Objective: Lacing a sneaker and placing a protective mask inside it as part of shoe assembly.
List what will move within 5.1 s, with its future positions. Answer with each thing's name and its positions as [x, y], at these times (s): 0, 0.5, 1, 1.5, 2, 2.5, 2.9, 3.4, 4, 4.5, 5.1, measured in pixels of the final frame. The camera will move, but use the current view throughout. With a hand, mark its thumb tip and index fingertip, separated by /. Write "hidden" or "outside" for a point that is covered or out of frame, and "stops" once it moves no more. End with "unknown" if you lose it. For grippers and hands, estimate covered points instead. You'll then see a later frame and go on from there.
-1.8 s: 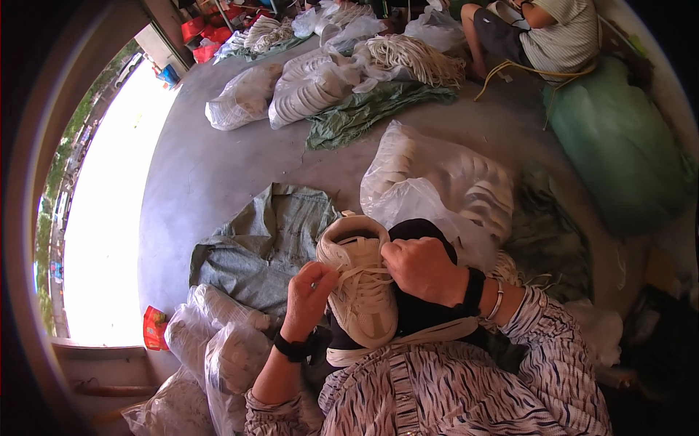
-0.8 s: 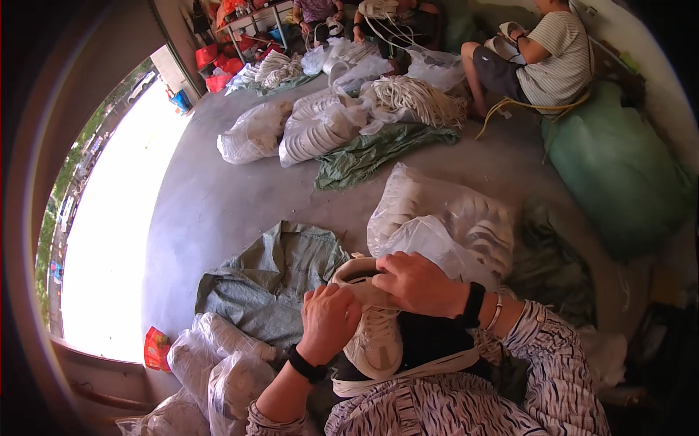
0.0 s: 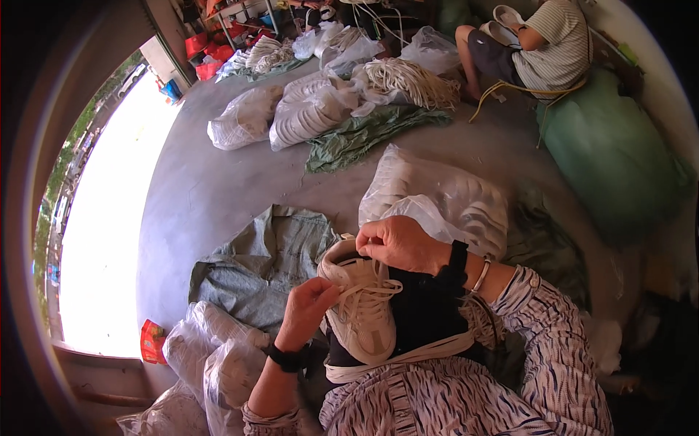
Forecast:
beige sneaker upper with laces: [358, 301] [361, 300] [359, 298] [362, 298] [360, 299] [348, 302] [336, 310] [333, 314] [270, 358] [296, 334] [292, 331]
flat cream shoelace: [366, 292] [364, 295] [363, 291] [367, 297] [363, 295] [351, 294] [334, 306] [335, 315] [318, 346] [338, 350] hidden
left hand: [339, 288]/[340, 291] [344, 284]/[342, 291] [329, 303]/[341, 314] [329, 309]/[341, 323] [327, 301]/[341, 314] [287, 275]/[300, 271] [287, 279]/[300, 262] [297, 267]/[311, 255] [242, 345]/[267, 310] [308, 357]/[308, 353] [315, 349]/[305, 336]
right hand: [373, 243]/[373, 241] [364, 270]/[359, 269] [407, 248]/[414, 251] [394, 298]/[398, 310] [400, 287]/[399, 298] [381, 314]/[375, 300] [370, 297]/[362, 303] [365, 255]/[358, 258] [327, 347]/[277, 270] [446, 288]/[428, 263] [457, 259]/[450, 250]

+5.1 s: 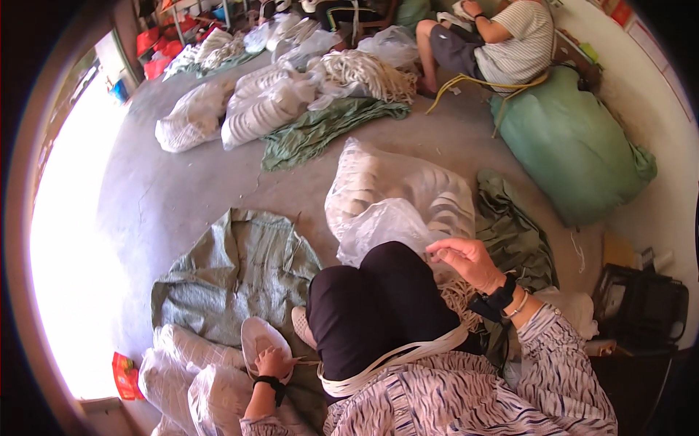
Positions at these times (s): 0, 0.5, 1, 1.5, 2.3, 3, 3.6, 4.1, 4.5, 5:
beige sneaker upper with grey stripes: hidden hidden hidden hidden hidden [452, 267] [443, 282] [498, 211] [327, 281] [334, 307]
beige sneaker upper with grey stripes: hidden hidden hidden hidden hidden hidden hidden [516, 257] [311, 323] [377, 307]
clear plastic bag of shoe uppers: [400, 204] [413, 223] [421, 223] [412, 217] [409, 214] [407, 201] stops
left hand: [293, 362]/[279, 349] [313, 348]/[286, 301] [322, 332]/[292, 290] [315, 341]/[279, 302] [319, 341]/[282, 304] [319, 342]/[284, 304] [326, 330]/[294, 291] [325, 326]/[293, 285] [256, 288]/[278, 272] [293, 293]/[281, 266]
right hand: [440, 253]/[432, 245] [407, 296]/[397, 271] [467, 299]/[464, 296] [437, 218]/[439, 212] [409, 255]/[410, 254] [480, 269]/[479, 264] [464, 289]/[467, 276] [542, 232]/[539, 214] [382, 314]/[366, 299] [351, 256]/[343, 251]

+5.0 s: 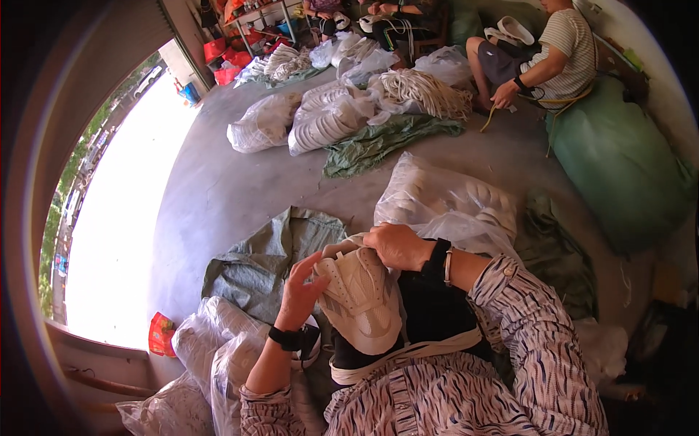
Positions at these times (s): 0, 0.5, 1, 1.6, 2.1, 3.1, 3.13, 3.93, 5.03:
beige sneaker upper with grey stripes: [359, 296] [307, 215] [360, 305] [367, 304] [373, 309] [375, 305] [376, 304] [369, 301] [369, 301]
beige sneaker upper with grey stripes: [393, 300] [366, 312] [316, 296] [320, 301] stops
flat cream shoelace: hidden hidden hidden hidden hidden hidden hidden [424, 352] [433, 316]
left hand: [324, 276]/[319, 254] [350, 286]/[344, 254] [321, 308]/[323, 300] [373, 305]/[353, 260] [379, 304]/[355, 261] [384, 317]/[361, 268] [386, 321]/[363, 271] [411, 354]/[412, 340] [361, 349]/[363, 345]
right hand: [380, 253]/[374, 248] [354, 240]/[340, 225] [375, 265]/[365, 247] [396, 281]/[388, 263] [399, 283]/[395, 270] [400, 282]/[391, 267] [401, 282]/[392, 264] [442, 350]/[442, 348] [540, 240]/[542, 228]

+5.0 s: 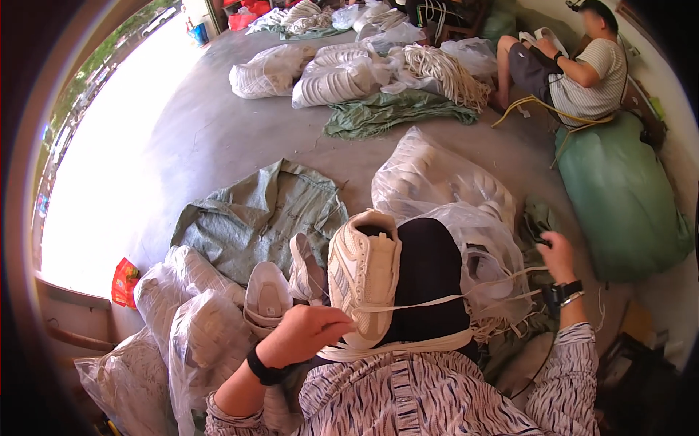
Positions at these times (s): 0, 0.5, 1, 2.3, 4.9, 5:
flat cream shoelace: [426, 303] [415, 313] [380, 308] [379, 255] [390, 302] [390, 301]
left hand: [347, 330]/[349, 325] [371, 325]/[369, 328] [372, 312]/[371, 313] [371, 282]/[356, 227] [365, 299]/[357, 244] [365, 299]/[358, 243]
right hand: [540, 246]/[544, 234] [459, 306]/[455, 306] [392, 312]/[384, 302] [380, 263]/[381, 260] [394, 301]/[394, 301] [394, 300]/[395, 301]

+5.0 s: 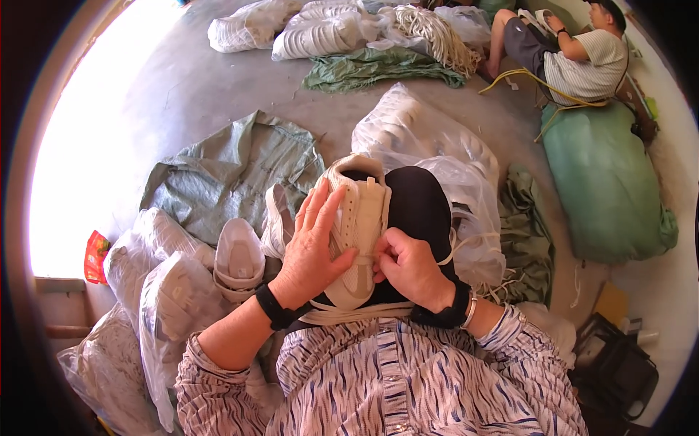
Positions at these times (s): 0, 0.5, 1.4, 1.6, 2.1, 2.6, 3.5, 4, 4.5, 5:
flat cream shoelace: [374, 255] [365, 256] [366, 256] [358, 257] [366, 255] [359, 266] [384, 260] [375, 256] [367, 253] [412, 261]
left hand: [346, 252]/[340, 187] [346, 250]/[340, 186] [339, 252]/[336, 198] [328, 263]/[331, 216] [351, 260]/[348, 217] [346, 260]/[342, 219] [302, 211]/[321, 213] [264, 215]/[272, 217] [64, 234]/[57, 228] [89, 200]/[86, 195]
right hand: [378, 254]/[379, 254] [366, 248]/[365, 251] [374, 258]/[374, 258] [365, 255]/[364, 256] [373, 252]/[371, 245] [354, 210]/[360, 211] [501, 298]/[358, 304] [377, 209]/[355, 236] [550, 227]/[544, 234] [621, 289]/[618, 282]

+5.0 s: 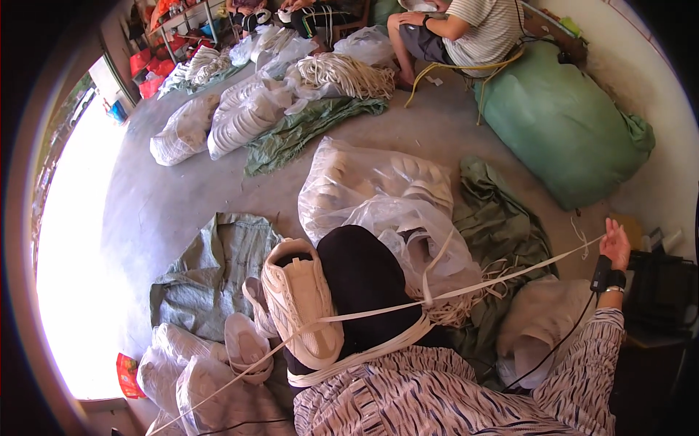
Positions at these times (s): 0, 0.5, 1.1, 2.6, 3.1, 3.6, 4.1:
flat cream shoelace: [355, 315] [336, 314] [354, 314] [335, 313] [310, 301] [335, 317] [325, 304]
left hand: [110, 324]/[105, 320] [135, 328]/[139, 323] [320, 295]/[319, 291] [330, 310]/[323, 307] [295, 283]/[304, 287] [326, 303]/[321, 306] [331, 311]/[322, 314]
right hand: [624, 227]/[618, 221] [497, 209]/[493, 193] [370, 269]/[370, 270] [332, 313]/[336, 319] [334, 315]/[332, 301] [339, 316]/[334, 306] [329, 311]/[330, 304]

